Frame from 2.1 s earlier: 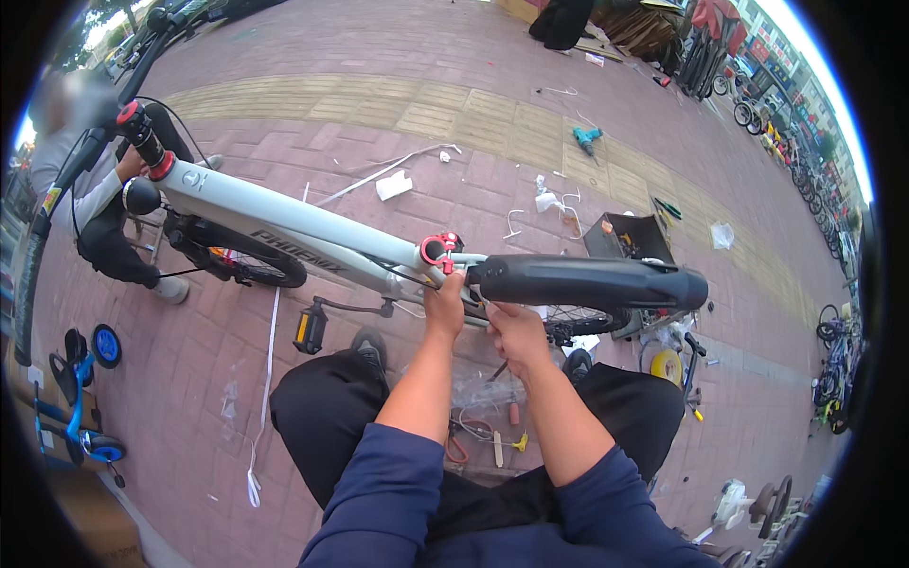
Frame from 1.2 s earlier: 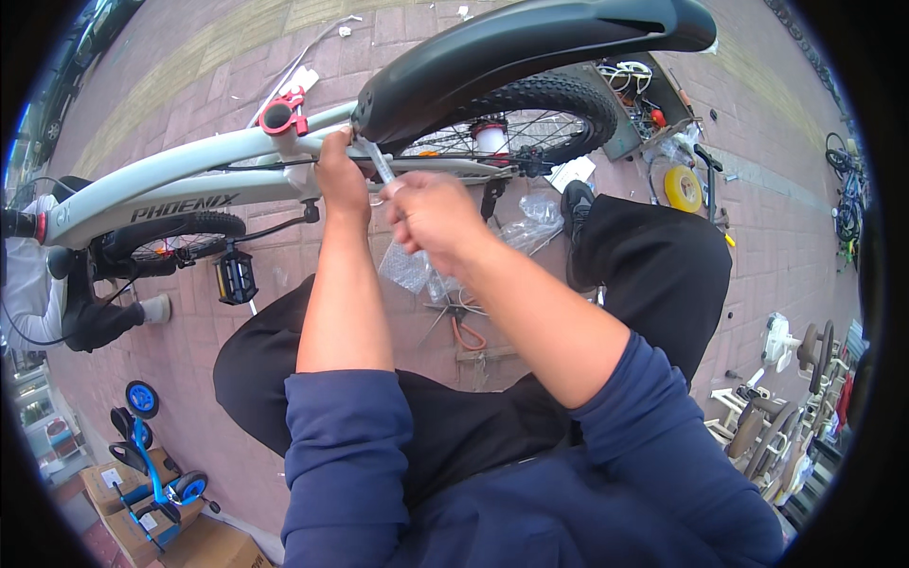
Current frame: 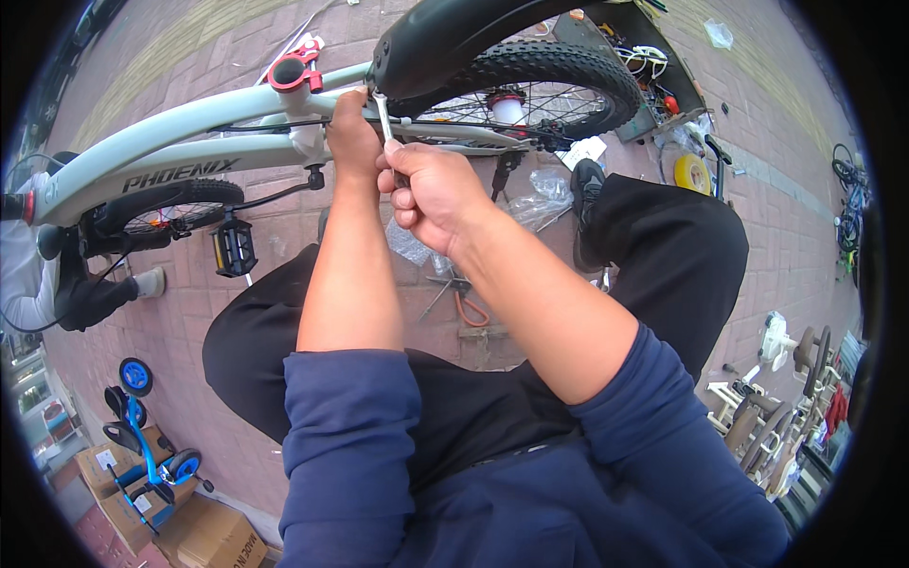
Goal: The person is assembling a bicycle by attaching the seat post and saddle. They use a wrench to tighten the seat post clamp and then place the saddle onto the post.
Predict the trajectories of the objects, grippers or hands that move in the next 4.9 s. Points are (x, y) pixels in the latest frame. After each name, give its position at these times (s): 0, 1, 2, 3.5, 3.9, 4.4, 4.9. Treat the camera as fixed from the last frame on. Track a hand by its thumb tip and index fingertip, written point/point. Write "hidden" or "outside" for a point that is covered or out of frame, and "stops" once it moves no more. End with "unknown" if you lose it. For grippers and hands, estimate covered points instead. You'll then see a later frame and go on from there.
silver open-end wrench: (386, 131) (425, 111) (428, 102) (427, 101) (403, 118) (422, 106) (425, 103)
right hand: (390, 143)/(382, 162) (442, 112)/(438, 137) (439, 100)/(441, 132) (436, 93)/(444, 124) (403, 127)/(395, 161) (440, 102)/(449, 138) (438, 99)/(445, 135)

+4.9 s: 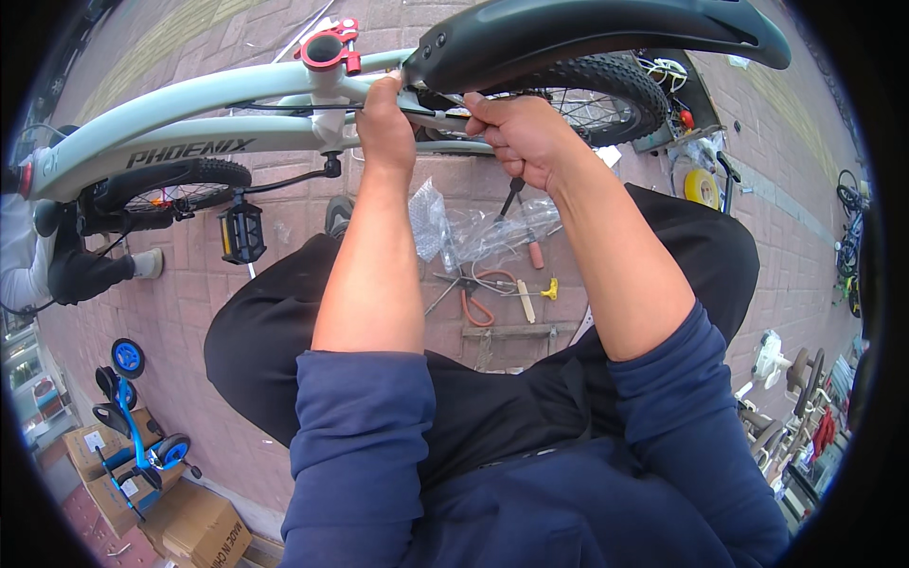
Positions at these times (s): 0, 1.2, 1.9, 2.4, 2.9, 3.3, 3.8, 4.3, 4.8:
silver open-end wrench: (454, 98) (452, 94) (450, 100) (576, 55) (557, 16) (526, 51) (495, 88) (460, 89) (427, 90)
black plastic rear fender: (589, 27) (589, 27) (589, 27) (571, 3) outside (579, 18) (587, 11) stops
left hand: (384, 75)/(405, 78) (385, 74)/(406, 78) (386, 72)/(403, 80) (385, 71)/(401, 80) (400, 83)/(408, 79) (415, 83)/(420, 88) (410, 83)/(415, 86) (411, 90)/(419, 87) (386, 75)/(413, 76)
right hand: (468, 95)/(473, 133) (461, 83)/(473, 118) (463, 107)/(458, 137) (545, 47)/(518, 54) (493, 17)/(477, 24) (564, 28)/(493, 52) (500, 95)/(497, 91) (429, 108)/(417, 98) (428, 96)/(425, 93)

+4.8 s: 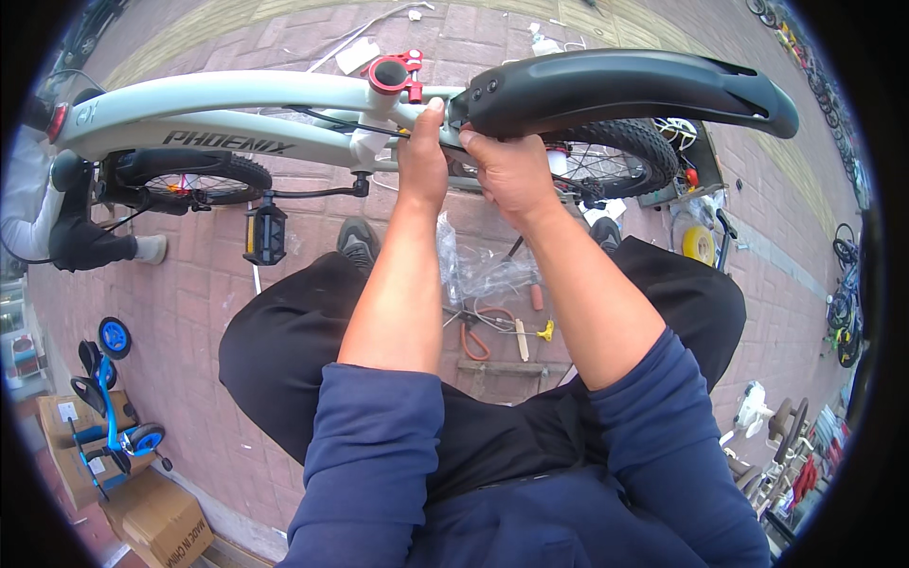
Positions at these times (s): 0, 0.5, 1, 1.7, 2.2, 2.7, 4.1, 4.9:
silver open-end wrench: (466, 129) (487, 139) (487, 139) (461, 153) (500, 141) (483, 141) (450, 157) (460, 146)
right hand: (467, 135)/(463, 131) (493, 148)/(478, 151) (500, 151)/(491, 151) (466, 169)/(455, 172) (508, 148)/(504, 156) (496, 152)/(493, 166) (454, 174)/(439, 195) (462, 165)/(454, 191)

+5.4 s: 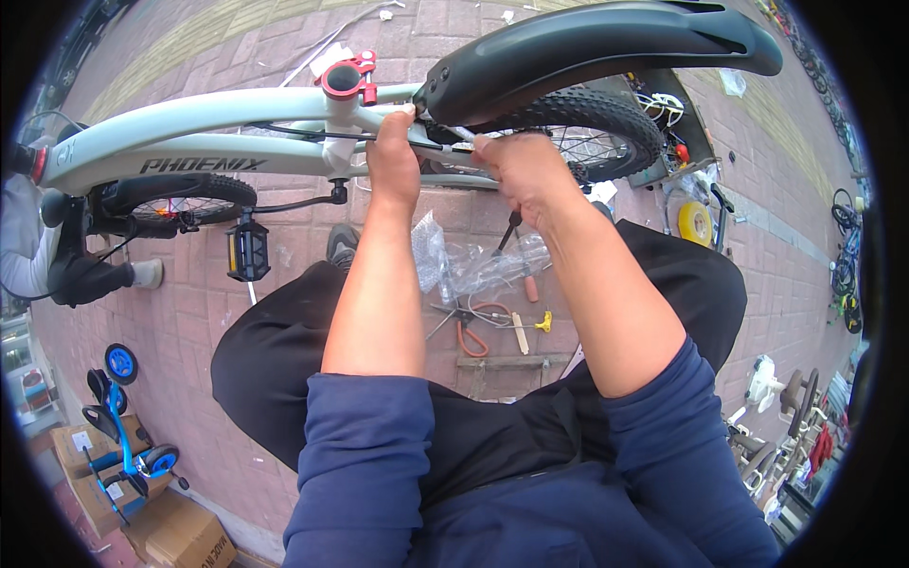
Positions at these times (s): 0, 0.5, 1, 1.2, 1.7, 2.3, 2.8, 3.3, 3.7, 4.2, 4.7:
silver open-end wrench: (464, 135) (427, 148) (473, 132) (437, 142) (469, 136) (469, 139) (489, 129) (462, 144) (463, 148) (470, 140) (453, 149)
yellow-handled hex key: hidden hidden hidden hidden hidden (392, 130) (398, 131) (390, 132) (383, 133) (375, 135) (360, 138)
left hand: (400, 109)/(418, 111) (403, 106)/(415, 114) (402, 111)/(420, 114) (404, 111)/(416, 117) (408, 115)/(424, 123) (428, 110)/(436, 120) (431, 110)/(445, 121) (431, 112)/(443, 124) (434, 122)/(439, 123) (409, 115)/(423, 118) (383, 148)/(404, 126)
right hand: (480, 137)/(483, 159) (431, 168)/(417, 181) (484, 134)/(490, 157) (449, 160)/(450, 184) (480, 135)/(483, 159) (485, 154)/(485, 179) (502, 129)/(510, 146) (471, 160)/(475, 188) (464, 167)/(458, 198) (478, 141)/(488, 172) (474, 162)/(488, 184)

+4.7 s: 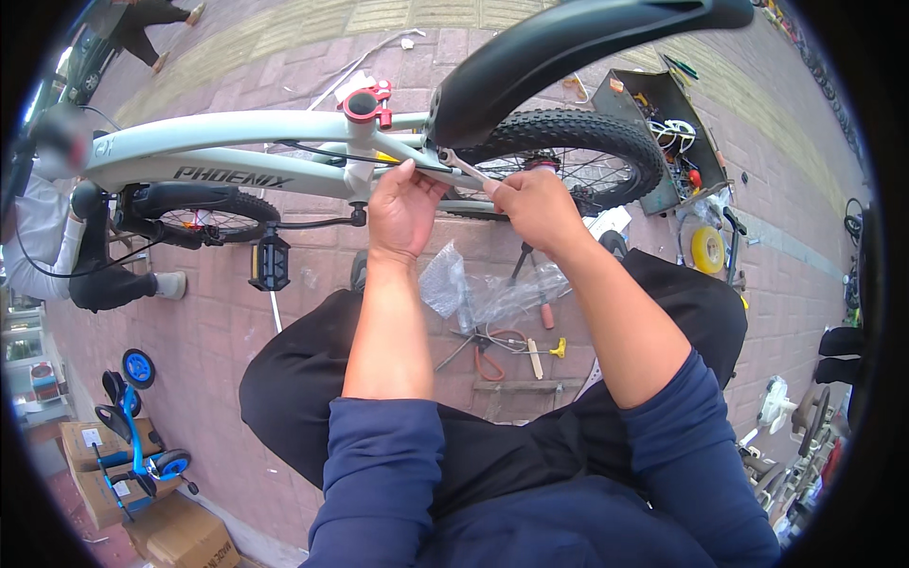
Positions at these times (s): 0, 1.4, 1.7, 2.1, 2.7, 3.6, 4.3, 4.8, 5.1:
silver open-end wrench: (470, 172) (488, 178) stops
yellow-handled hex key: (386, 158) hidden (407, 194) (413, 179) (405, 174) hidden hidden hidden hidden
left hand: (406, 167)/(426, 149) (411, 187)/(414, 179) (416, 187)/(399, 181) (410, 166)/(396, 161) (409, 157)/(394, 153) (409, 156)/(404, 151) (407, 154)/(407, 153) stops
right hand: (489, 183)/(503, 205) (500, 190)/(505, 192) stops

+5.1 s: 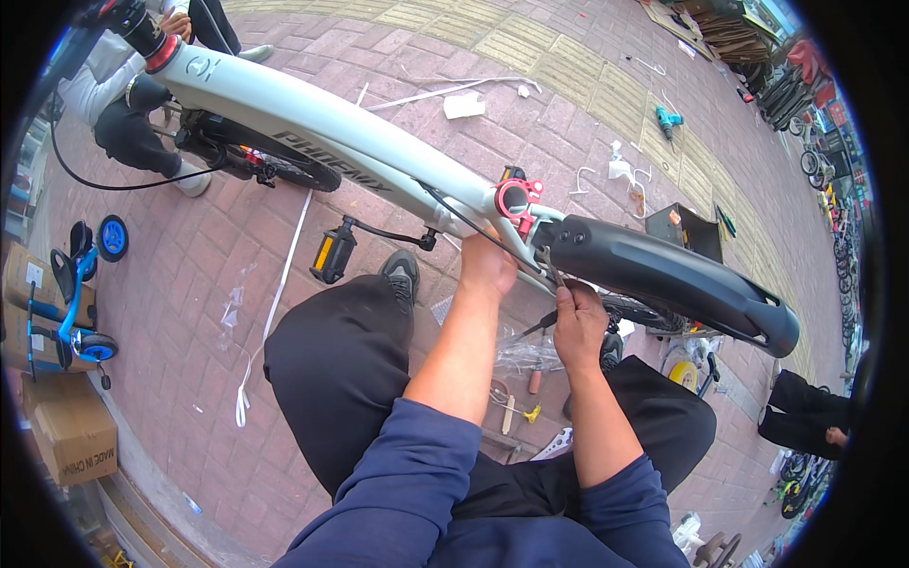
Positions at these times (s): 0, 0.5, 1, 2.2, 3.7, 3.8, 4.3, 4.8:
silver open-end wrench: (554, 274) (553, 272) (559, 277) (558, 270) (573, 274) (573, 274) (584, 285) hidden
yellow-handled hex key: hidden hidden hidden (491, 253) (476, 231) (477, 230) hidden hidden
left hand: (505, 213)/(506, 205) (500, 212)/(504, 203) (510, 216)/(512, 216) (507, 274)/(481, 238) (509, 217)/(488, 202) (514, 214)/(496, 199) (520, 213)/(517, 210) (489, 203)/(491, 206)
right hand: (560, 291)/(562, 286) (560, 291)/(562, 290) (571, 287)/(567, 301) (568, 280)/(558, 293) (582, 292)/(574, 302) (582, 292)/(574, 302) (592, 291)/(576, 301) (571, 262)/(561, 283)

